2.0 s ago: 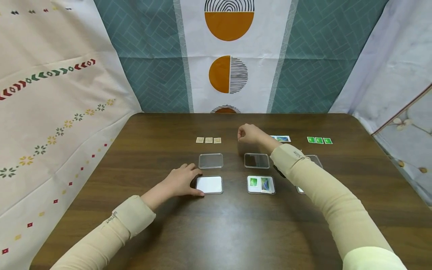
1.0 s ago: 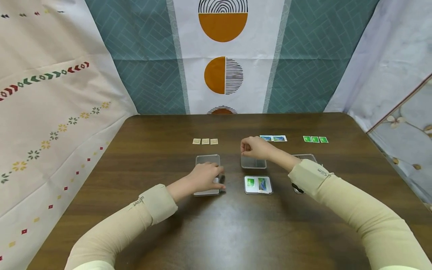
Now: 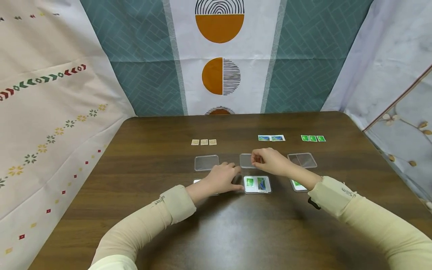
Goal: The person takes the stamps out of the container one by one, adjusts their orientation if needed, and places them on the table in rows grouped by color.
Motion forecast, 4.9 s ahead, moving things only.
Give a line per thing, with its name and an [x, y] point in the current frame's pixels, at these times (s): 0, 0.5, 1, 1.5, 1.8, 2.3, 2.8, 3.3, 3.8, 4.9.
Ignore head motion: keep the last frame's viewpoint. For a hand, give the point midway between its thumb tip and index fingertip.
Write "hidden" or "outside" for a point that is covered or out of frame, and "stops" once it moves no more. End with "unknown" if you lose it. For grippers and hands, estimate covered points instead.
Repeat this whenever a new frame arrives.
right hand: [251, 165] [254, 177] [252, 180] [251, 181] [250, 182] [251, 183] [251, 182] [251, 181] stops

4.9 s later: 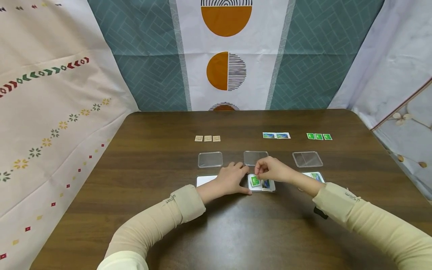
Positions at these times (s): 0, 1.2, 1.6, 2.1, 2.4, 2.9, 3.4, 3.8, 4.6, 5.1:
small green stamp: [255, 181] [266, 172] [271, 168] [279, 160] [282, 153] [285, 148] [293, 142] [296, 139] stops
right hand: [257, 177] [267, 170] [273, 166] [281, 158] [284, 151] [288, 145] [295, 140] [297, 137] [295, 137] [299, 137]

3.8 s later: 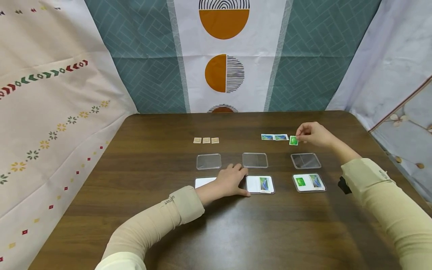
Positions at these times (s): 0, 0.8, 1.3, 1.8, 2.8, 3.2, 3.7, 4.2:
small green stamp: [294, 140] [293, 141] [296, 141] [297, 140] [302, 137] stops
right hand: [295, 138] [293, 139] [297, 139] [298, 137] [302, 134] [303, 134] stops

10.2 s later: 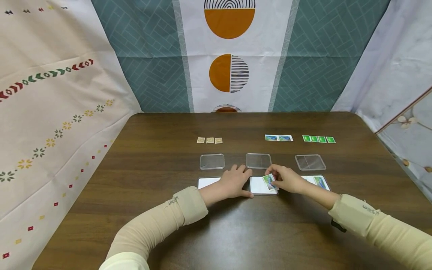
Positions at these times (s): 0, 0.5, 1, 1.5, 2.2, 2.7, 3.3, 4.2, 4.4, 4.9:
blue and green landscape stamp: [270, 182] [271, 182] [271, 184] [270, 182] [273, 172] [272, 164] [268, 155] [262, 143] [260, 140] [259, 134]
right hand: [267, 180] [266, 179] [267, 180] [269, 180] [272, 168] [271, 161] [266, 152] [260, 139] [260, 136] [258, 130]

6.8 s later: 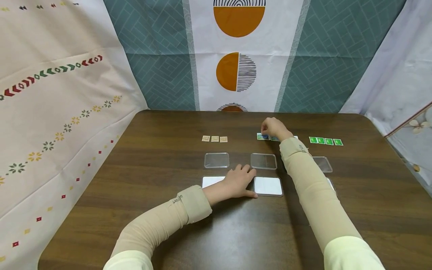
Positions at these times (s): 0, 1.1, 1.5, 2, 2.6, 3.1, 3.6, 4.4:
left hand: [254, 187] [255, 187] [255, 187] [256, 187] [260, 186] [265, 187] [274, 186] [301, 184]
right hand: [261, 133] [267, 131] [272, 132] [278, 136] [288, 142] [296, 149] [307, 158] [322, 179]

